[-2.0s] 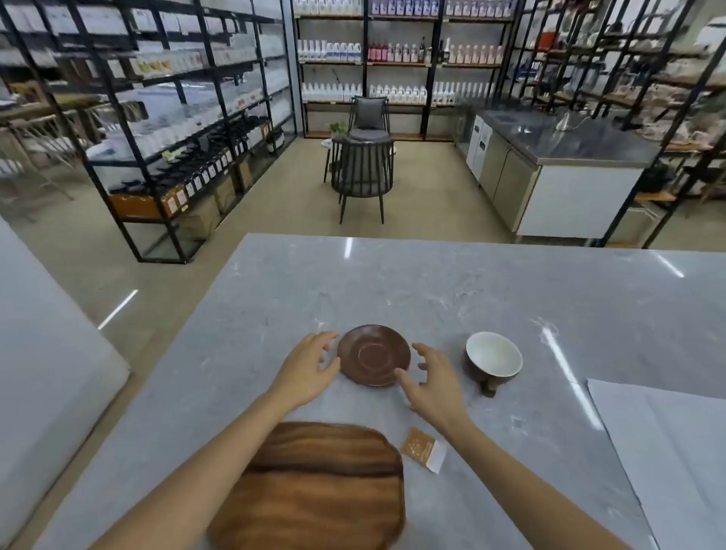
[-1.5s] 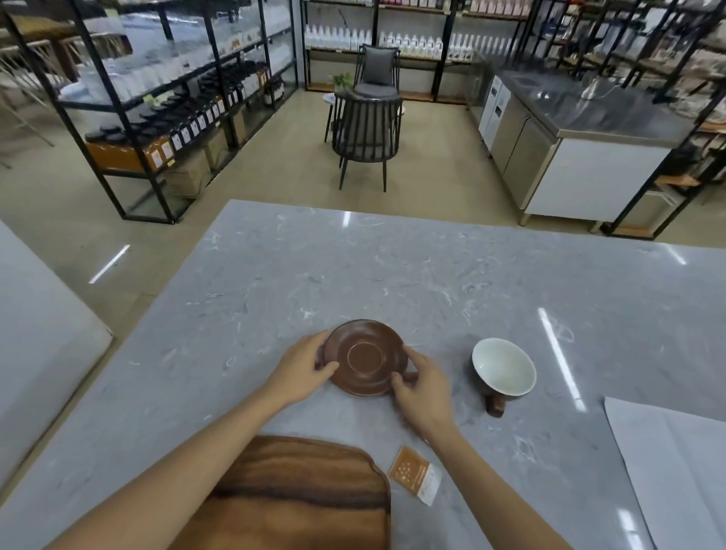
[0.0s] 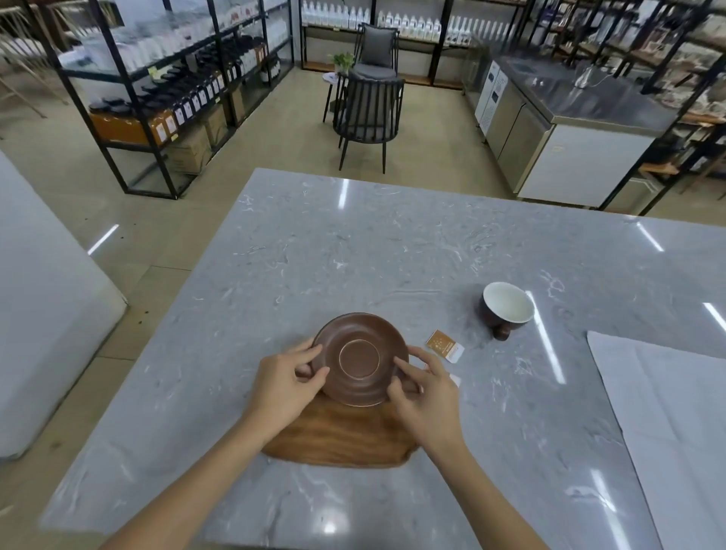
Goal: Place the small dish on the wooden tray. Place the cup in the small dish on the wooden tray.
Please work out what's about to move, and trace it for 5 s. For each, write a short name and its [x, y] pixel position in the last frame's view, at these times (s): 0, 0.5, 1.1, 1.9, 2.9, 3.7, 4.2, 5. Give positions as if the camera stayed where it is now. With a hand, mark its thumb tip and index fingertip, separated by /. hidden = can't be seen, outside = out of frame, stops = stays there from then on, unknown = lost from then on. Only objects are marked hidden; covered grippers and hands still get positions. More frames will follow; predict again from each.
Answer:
brown saucer: [358, 359] [348, 404] [347, 410] [347, 407] [349, 418] stops
brown cup with white interior: [506, 307] [506, 307] [506, 307] [506, 307] [506, 307] [508, 307] [495, 302] [400, 353]
left hand: [323, 371]/[321, 353] [312, 417]/[310, 396] [334, 464]/[312, 397] [333, 460]/[306, 389] [492, 312]/[477, 281] [503, 321]/[494, 285] [492, 317]/[478, 277] [395, 381]/[382, 323]
right hand: [396, 383]/[392, 362] [386, 429]/[386, 409] [346, 467]/[371, 413] [345, 464]/[369, 414] [509, 336]/[500, 334] [505, 332]/[491, 333] [494, 332]/[476, 338] [400, 396]/[381, 409]

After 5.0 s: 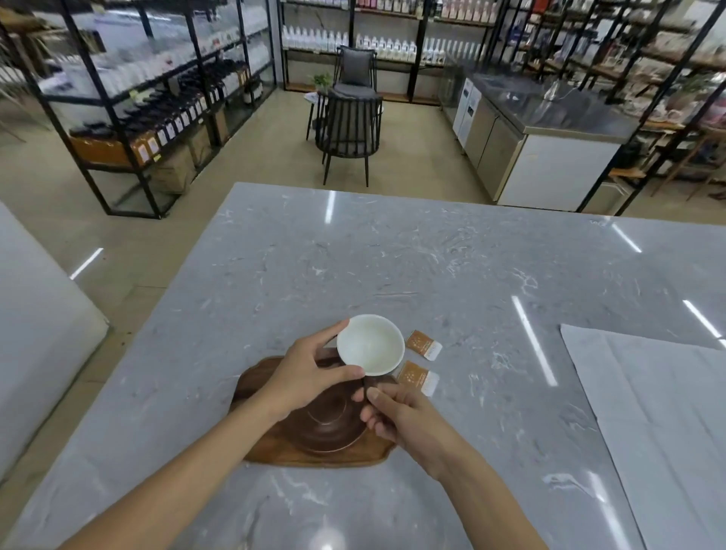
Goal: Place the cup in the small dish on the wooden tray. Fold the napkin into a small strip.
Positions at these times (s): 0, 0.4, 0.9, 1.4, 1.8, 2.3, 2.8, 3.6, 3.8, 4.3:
brown cup with white interior: [370, 348] [333, 378] [325, 391] [325, 392] [325, 390] [323, 388] [300, 384] stops
white cloth napkin: [664, 437] [664, 437] [664, 437] [664, 437] [664, 437] [664, 437] [664, 437] [664, 437] [683, 438] [660, 413]
left hand: [364, 374]/[351, 320] [325, 410]/[312, 350] [309, 424]/[300, 362] [307, 426]/[298, 361] [306, 424]/[295, 360] [305, 414]/[293, 356] [439, 474]/[450, 431] outside outside [642, 410]/[663, 419]
right hand: [370, 388]/[351, 402] [329, 426]/[313, 438] [319, 438]/[302, 453] [327, 425]/[344, 369] [327, 423]/[347, 369] [335, 424]/[351, 379] [481, 496]/[482, 469] outside/[689, 546] outside outside

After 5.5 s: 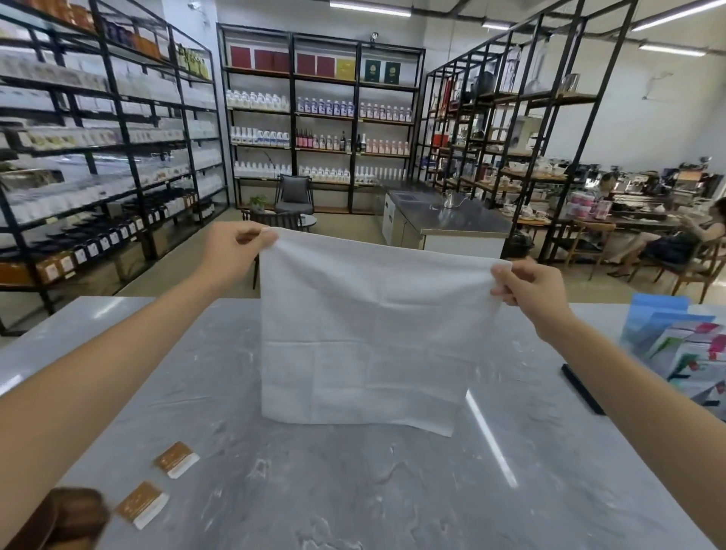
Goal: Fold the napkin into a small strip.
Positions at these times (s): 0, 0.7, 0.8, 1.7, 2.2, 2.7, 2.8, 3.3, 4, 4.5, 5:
white cloth napkin: [372, 338] [358, 323] [358, 352] [352, 504] [354, 515] [353, 513] [354, 497] [357, 431] [345, 371] [344, 486] [343, 519]
left hand: [272, 234]/[273, 232] [238, 278]/[242, 274] [228, 334]/[232, 329] [247, 453]/[247, 455] [245, 461]/[246, 453] [246, 448]/[250, 451] [248, 436]/[251, 437] [248, 398]/[248, 396] [240, 355]/[241, 353] outside [291, 509]/[291, 497]
right hand: [497, 267]/[494, 272] [511, 286]/[504, 285] [518, 339]/[510, 335] [445, 430]/[444, 428] [437, 441]/[441, 433] [433, 417]/[434, 414] [438, 405]/[438, 403] [455, 369]/[453, 363] [448, 342]/[447, 341] [479, 540]/[465, 524] [390, 510]/[386, 488]

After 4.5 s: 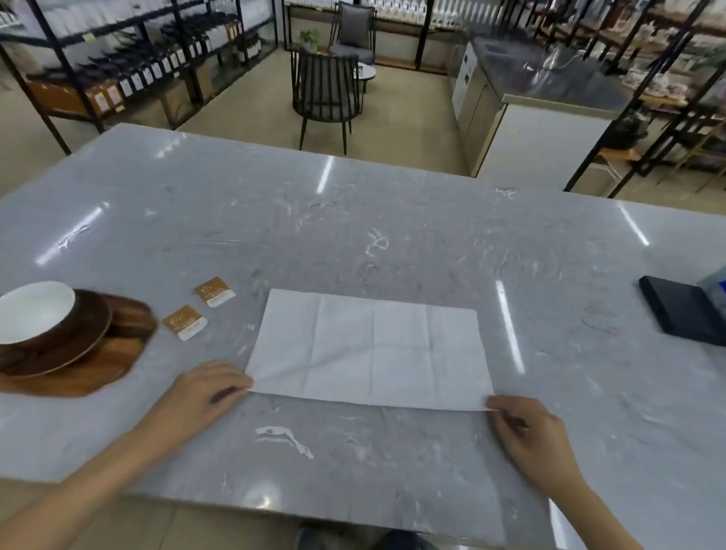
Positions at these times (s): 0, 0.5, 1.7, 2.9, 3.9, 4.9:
white cloth napkin: [372, 350] [368, 375] [364, 371] [367, 382] [432, 295] [396, 320]
left hand: [249, 388]/[250, 391] [319, 360]/[321, 351] [385, 373]/[394, 340] [459, 343]/[471, 326] [430, 189]/[432, 182] [320, 359]/[336, 357]
right hand: [500, 425]/[489, 409] [415, 381]/[414, 362] [488, 414]/[502, 395] [482, 419]/[503, 403] [537, 242]/[535, 242] [486, 395]/[480, 388]

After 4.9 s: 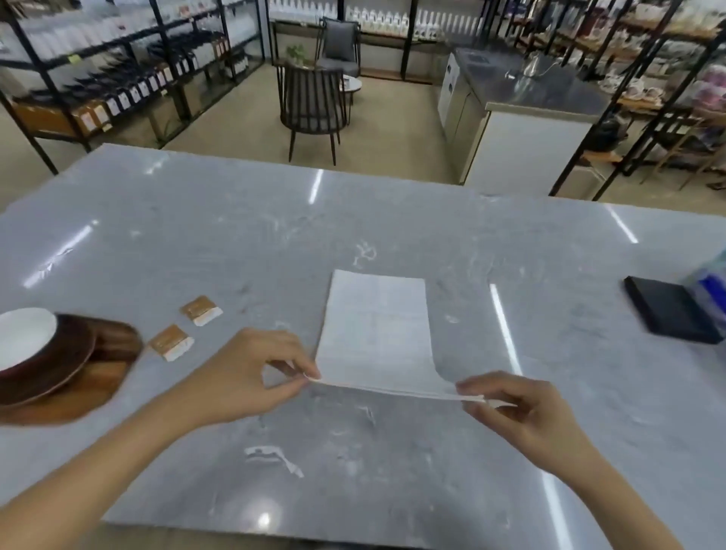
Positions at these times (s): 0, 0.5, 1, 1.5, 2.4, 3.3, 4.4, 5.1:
white cloth napkin: [378, 338] [373, 353] [401, 279] [394, 281] [372, 336] [377, 336] [372, 341] [369, 343]
left hand: [302, 382]/[317, 380] [316, 375]/[318, 370] [317, 246]/[313, 243] [336, 107]/[338, 92] [312, 357]/[322, 355] [317, 340]/[321, 341] [369, 325]/[368, 304] [342, 307]/[333, 284]
right hand: [470, 409]/[464, 403] [469, 393]/[462, 389] [508, 261]/[509, 256] [492, 122]/[490, 111] [442, 363]/[432, 356] [447, 348]/[441, 339] [381, 328]/[379, 307] [406, 311]/[412, 286]

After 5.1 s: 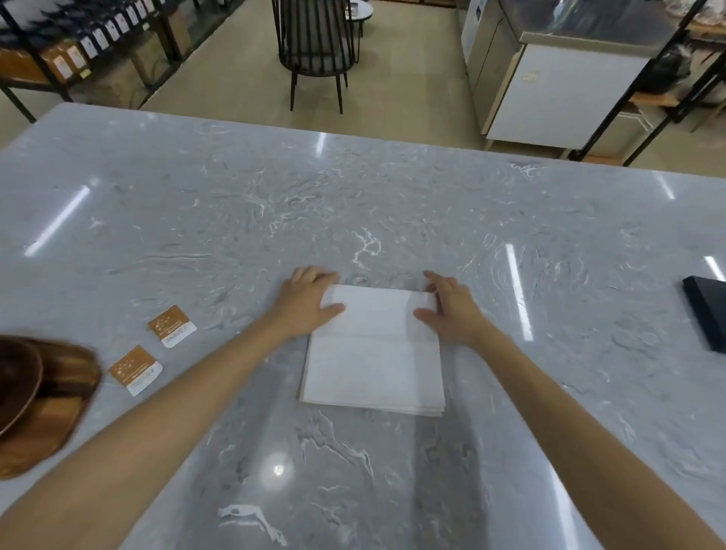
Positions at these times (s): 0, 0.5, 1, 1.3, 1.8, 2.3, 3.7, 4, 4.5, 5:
white cloth napkin: [374, 348] [378, 341] [383, 268] [369, 354] [365, 397] [366, 398] [364, 383] [370, 388] [375, 394] [383, 396]
left hand: [342, 306]/[333, 275] [333, 293]/[330, 282] [322, 245]/[325, 233] [298, 392]/[313, 384] [294, 461]/[311, 457] [294, 378]/[299, 371] [338, 395]/[338, 353] [372, 454]/[362, 404] [344, 461]/[356, 424] [357, 476]/[369, 445]
right hand: [419, 313]/[428, 279] [427, 299]/[436, 292] [457, 250]/[455, 244] [448, 395]/[444, 390] [448, 463]/[436, 454] [443, 384]/[454, 351] [388, 371]/[388, 330] [383, 349]/[358, 321] [397, 469]/[391, 434] [403, 469]/[404, 460]

